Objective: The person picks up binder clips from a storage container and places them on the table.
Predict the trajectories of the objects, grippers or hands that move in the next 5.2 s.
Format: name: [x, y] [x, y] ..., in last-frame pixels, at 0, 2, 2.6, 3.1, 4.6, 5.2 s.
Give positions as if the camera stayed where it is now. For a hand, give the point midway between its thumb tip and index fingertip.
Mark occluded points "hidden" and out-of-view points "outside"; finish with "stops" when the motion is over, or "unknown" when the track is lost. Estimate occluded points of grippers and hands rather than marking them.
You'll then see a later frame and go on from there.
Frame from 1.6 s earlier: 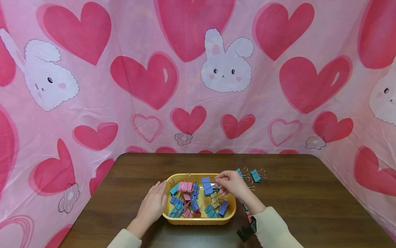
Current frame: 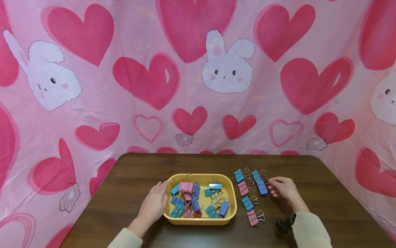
yellow binder clip: [216, 201] [216, 201] [212, 201] [209, 198] [255, 187] [265, 202]
right hand: [271, 184] [221, 193] [213, 201] [213, 193] [266, 182] [276, 197]

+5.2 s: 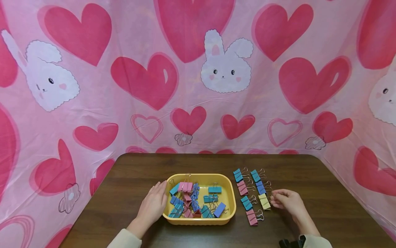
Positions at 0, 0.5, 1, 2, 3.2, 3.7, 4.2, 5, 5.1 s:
teal binder clip: [215, 189] [215, 189] [215, 189] [215, 189] [214, 191] [216, 188] [238, 186] [267, 213] [268, 215]
right hand: [275, 196] [277, 196] [271, 184] [221, 179] [214, 188] [218, 182] [246, 180] [276, 207] [277, 209]

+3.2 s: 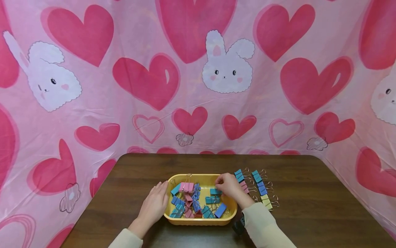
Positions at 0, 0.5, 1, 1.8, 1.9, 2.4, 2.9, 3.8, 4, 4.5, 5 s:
teal binder clip: [215, 192] [217, 188] [240, 187] [268, 213] [269, 216] stops
right hand: [215, 188] [219, 183] [247, 180] [277, 208] [278, 210] [284, 218] [289, 213] [238, 182] [226, 188] [215, 201] [216, 210]

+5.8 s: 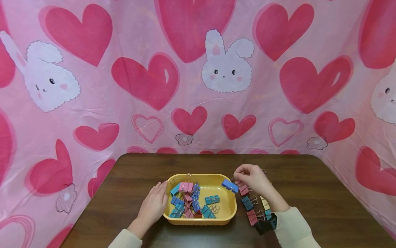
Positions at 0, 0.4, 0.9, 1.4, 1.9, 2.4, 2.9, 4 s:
blue binder clip: [230, 186] [258, 164] [273, 170] [273, 178] stops
right hand: [235, 177] [266, 158] [283, 167] [285, 177] [289, 176] [278, 154] [237, 163] [212, 206]

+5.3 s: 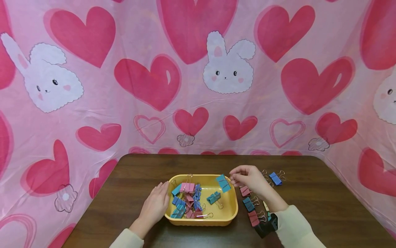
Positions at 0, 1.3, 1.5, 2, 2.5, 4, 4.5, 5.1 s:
teal binder clip: [223, 183] [283, 189] stops
pink binder clip: [199, 214] [199, 214] [199, 214] [199, 214] [199, 214] [198, 215] [204, 206] [237, 182]
right hand: [232, 177] [294, 187] [294, 188] [296, 180] [258, 167] [208, 218] [211, 202] [247, 177]

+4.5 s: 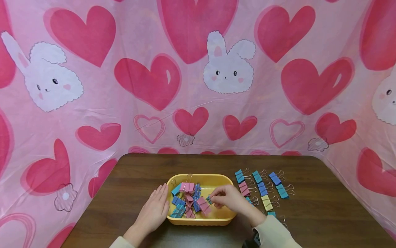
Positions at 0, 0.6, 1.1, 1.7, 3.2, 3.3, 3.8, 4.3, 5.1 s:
pink binder clip: [204, 205] [237, 182] [266, 182] [285, 200] [289, 206] stops
right hand: [211, 202] [247, 177] [277, 177] [293, 197] [279, 175] [268, 174] [223, 182] [202, 195] [199, 201]

